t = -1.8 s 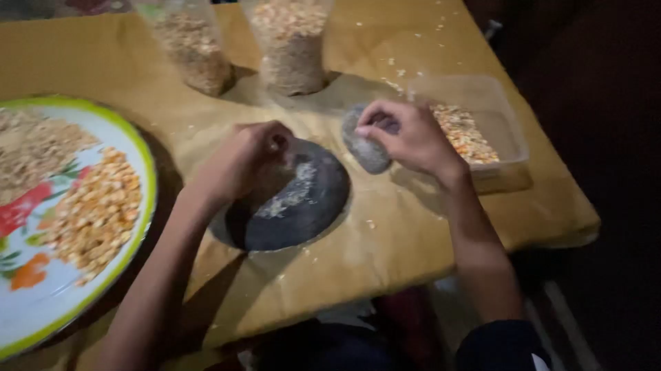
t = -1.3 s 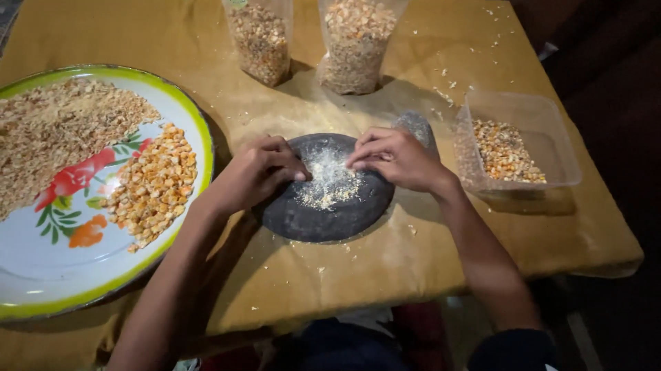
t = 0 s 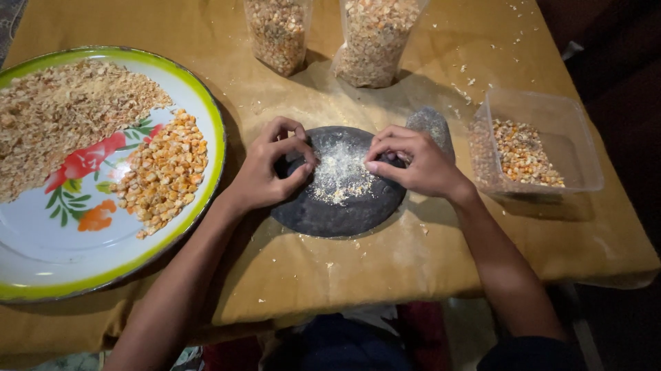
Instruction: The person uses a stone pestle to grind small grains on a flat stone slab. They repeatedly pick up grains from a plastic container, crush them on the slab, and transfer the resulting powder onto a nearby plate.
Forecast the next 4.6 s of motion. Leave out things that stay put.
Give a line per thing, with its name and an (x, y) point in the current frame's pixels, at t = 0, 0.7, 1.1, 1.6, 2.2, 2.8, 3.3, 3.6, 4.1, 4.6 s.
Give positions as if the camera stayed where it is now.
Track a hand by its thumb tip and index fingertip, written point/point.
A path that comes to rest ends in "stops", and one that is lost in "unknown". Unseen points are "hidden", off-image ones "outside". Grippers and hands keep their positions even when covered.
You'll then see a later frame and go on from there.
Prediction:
grey oval stone pestle: (431, 136) (431, 136) (431, 136) (431, 136) (427, 141) (418, 137) (405, 132) (354, 163) (362, 152) (369, 147)
left hand: (313, 167)/(313, 160) (313, 167)/(312, 163) (310, 165)/(313, 160) (310, 162)/(314, 158) (304, 142)/(308, 128) (305, 143)/(309, 128) (303, 138)/(308, 129) (303, 138)/(308, 127) (300, 138)/(310, 125) (295, 136)/(314, 123)
right hand: (369, 168)/(366, 162) (369, 165)/(367, 159) (368, 165)/(366, 160) (410, 114)/(412, 113) (404, 132)/(439, 112) (420, 112)/(406, 116) (392, 133)/(386, 102) (337, 193)/(327, 159) (344, 179)/(340, 135) (355, 171)/(349, 130)

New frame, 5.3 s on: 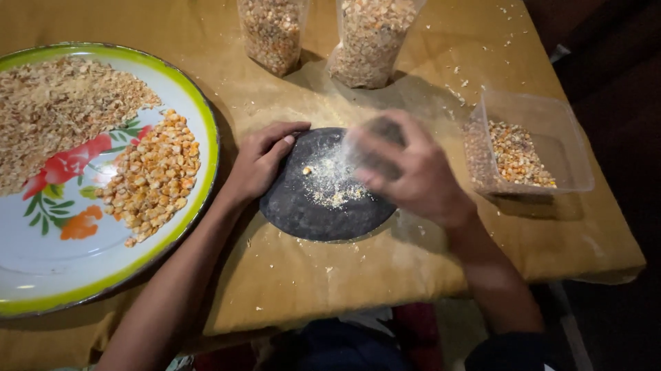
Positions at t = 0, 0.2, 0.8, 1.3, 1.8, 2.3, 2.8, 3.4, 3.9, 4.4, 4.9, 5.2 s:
grey oval stone pestle: (376, 149) (361, 163) (370, 160) (363, 161) (298, 159) (294, 165) (294, 164) (288, 161) (289, 166) (399, 122) (418, 138) (418, 143)
left hand: (291, 138)/(310, 123) (292, 139)/(310, 125) (293, 138)/(310, 126) (292, 136)/(304, 123) (290, 135)/(297, 124) (289, 132)/(300, 124) (288, 132)/(298, 122) (291, 138)/(296, 121) (282, 131)/(293, 121) (278, 136)/(292, 125) (278, 138)/(290, 128) (295, 145)/(301, 135)
right hand: (358, 173)/(357, 131) (344, 194)/(337, 156) (352, 182)/(348, 145) (345, 186)/(338, 147) (282, 187)/(274, 147) (273, 192)/(269, 154) (274, 191)/(269, 153) (267, 187)/(265, 149) (268, 200)/(264, 154) (362, 130)/(377, 114) (413, 112)/(423, 107) (419, 116)/(426, 104)

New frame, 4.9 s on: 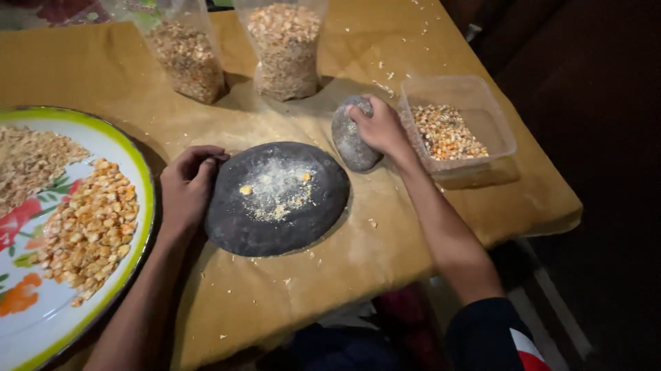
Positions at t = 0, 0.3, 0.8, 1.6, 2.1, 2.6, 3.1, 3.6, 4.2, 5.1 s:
yellow corn kernel: (246, 190) (246, 190) (246, 189) (247, 187) (186, 198) hidden hidden hidden hidden hidden
orange-yellow corn kernel: (306, 176) (306, 176) (304, 176) (302, 175) (233, 195) hidden hidden hidden hidden hidden
left hand: (212, 161)/(222, 149) (229, 165)/(232, 154) (238, 186)/(241, 171) (243, 193)/(242, 184) (178, 208)/(179, 197) (71, 238)/(71, 227) (230, 188)/(230, 171) (432, 140)/(433, 127) (415, 120)/(412, 120) (410, 134)/(410, 131)
right hand: (343, 109)/(354, 103) (350, 112)/(355, 100) (296, 174)/(288, 163) (303, 177)/(300, 172) (236, 201)/(229, 192) (98, 223)/(90, 215) (234, 193)/(223, 175) (440, 141)/(439, 104) (441, 134)/(431, 110) (437, 135)/(432, 131)

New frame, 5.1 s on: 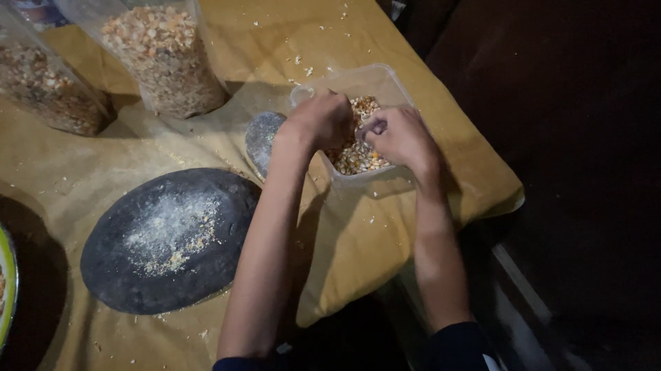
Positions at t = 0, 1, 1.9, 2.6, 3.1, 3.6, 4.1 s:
left hand: (342, 139)/(343, 135) (365, 132)/(353, 122) (145, 247)/(144, 239) (131, 236)/(138, 226) (143, 238)/(133, 226) (138, 234)/(133, 226) (111, 224)/(115, 214)
right hand: (369, 138)/(364, 134) (373, 110)/(371, 105) (206, 217)/(196, 218) (204, 208)/(198, 202) (204, 203)/(207, 200) (207, 206)/(205, 203) (254, 141)/(261, 105)

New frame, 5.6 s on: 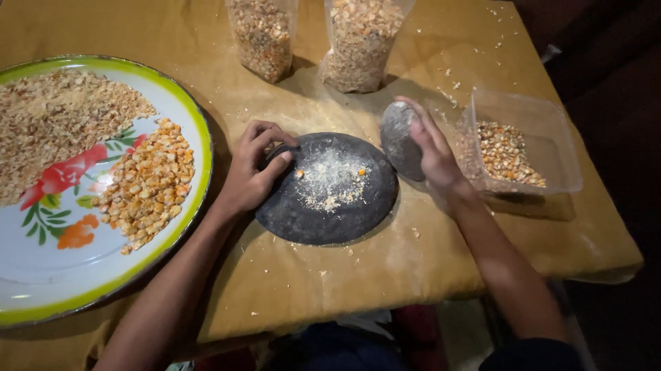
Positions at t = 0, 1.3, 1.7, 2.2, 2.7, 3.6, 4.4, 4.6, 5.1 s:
grey oval stone pestle: (404, 141) (381, 140) (359, 157) (352, 166) (285, 167) (276, 168) (334, 140) (327, 145) (279, 171)
pale orange corn kernel: (299, 173) (299, 173) (299, 173) (299, 173) hidden hidden (302, 183) (297, 187) (297, 187)
left hand: (290, 155)/(295, 142) (285, 147)/(294, 141) (284, 146)/(294, 141) (277, 141)/(290, 135) (269, 145)/(284, 130) (273, 144)/(285, 133) (303, 186)/(300, 176) (294, 170)/(298, 170) (276, 139)/(284, 128)
right hand: (413, 127)/(398, 98) (365, 154)/(365, 112) (348, 176)/(343, 141) (337, 188)/(330, 153) (268, 194)/(260, 157) (259, 197)/(250, 161) (322, 150)/(323, 106) (315, 154)/(313, 110) (263, 202)/(254, 163)

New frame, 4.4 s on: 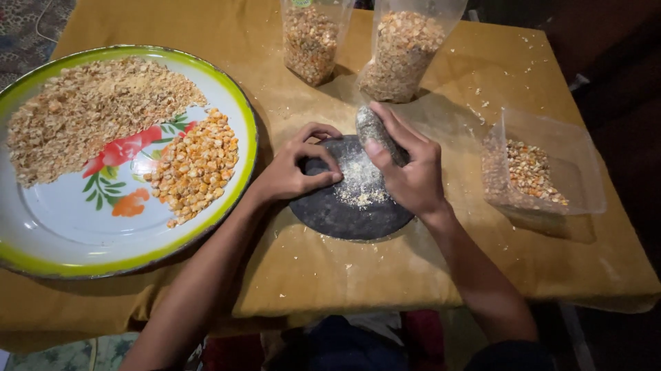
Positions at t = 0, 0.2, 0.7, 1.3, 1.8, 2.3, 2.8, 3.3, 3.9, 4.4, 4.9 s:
grey oval stone pestle: (379, 138) (373, 141) (323, 163) (331, 154) (342, 147) (343, 151) (333, 155) (330, 162) (351, 156) (444, 142) (436, 150)
left hand: (341, 180)/(339, 170) (334, 164)/(337, 165) (316, 136)/(324, 126) (321, 137)/(324, 128) (315, 136)/(324, 127) (312, 136)/(324, 127) (314, 133)/(324, 125) (313, 136)/(325, 129) (310, 138)/(323, 129) (310, 141)/(319, 132) (317, 145)/(323, 138)
right hand: (368, 145)/(373, 106) (364, 148)/(365, 108) (307, 189)/(301, 153) (314, 180)/(307, 140) (322, 170)/(318, 126) (329, 176)/(324, 133) (315, 180)/(311, 137) (314, 192)/(312, 154) (332, 184)/(340, 126) (438, 116)/(453, 111) (441, 128)/(443, 128)

